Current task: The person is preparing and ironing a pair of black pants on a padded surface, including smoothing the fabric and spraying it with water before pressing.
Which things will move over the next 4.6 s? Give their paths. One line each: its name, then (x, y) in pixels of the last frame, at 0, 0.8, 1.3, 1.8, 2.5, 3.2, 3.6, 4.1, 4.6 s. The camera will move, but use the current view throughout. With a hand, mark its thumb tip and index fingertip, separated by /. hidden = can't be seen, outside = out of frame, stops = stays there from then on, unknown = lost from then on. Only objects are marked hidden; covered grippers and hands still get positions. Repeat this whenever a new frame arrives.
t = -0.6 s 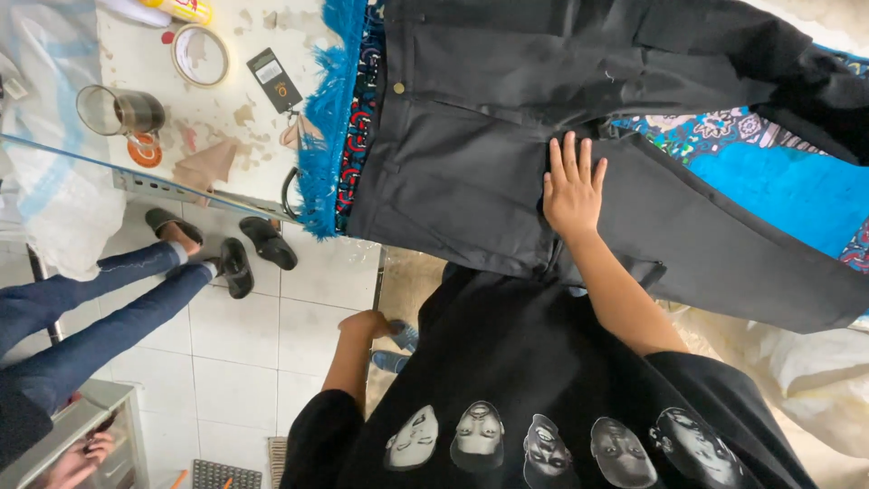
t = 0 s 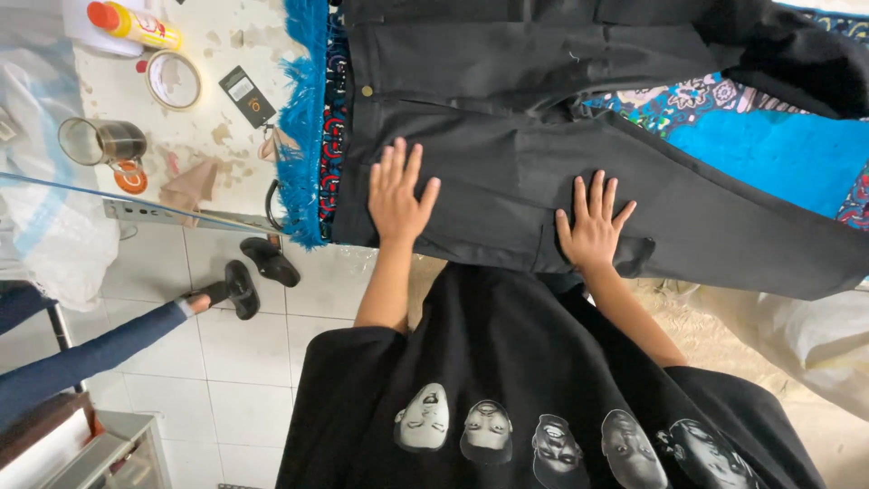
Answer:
white spray bottle with blue nozzle: hidden hidden hidden outside outside (749, 269) (578, 270) (513, 285) (539, 290)
left hand: (439, 183)/(420, 146) (367, 96)/(356, 105) (406, 115)/(383, 93) (409, 199)/(388, 173) (479, 365)/(470, 372) (475, 346)/(462, 343) (392, 278)/(389, 274) (362, 226)/(350, 232) (342, 229)/(343, 229)
right hand: (559, 213)/(578, 180) (507, 246)/(500, 216) (520, 250)/(521, 214) (646, 266)/(671, 239) outside (738, 255)/(750, 220) (552, 283)/(557, 261) (496, 290)/(494, 272) (516, 291)/(520, 275)

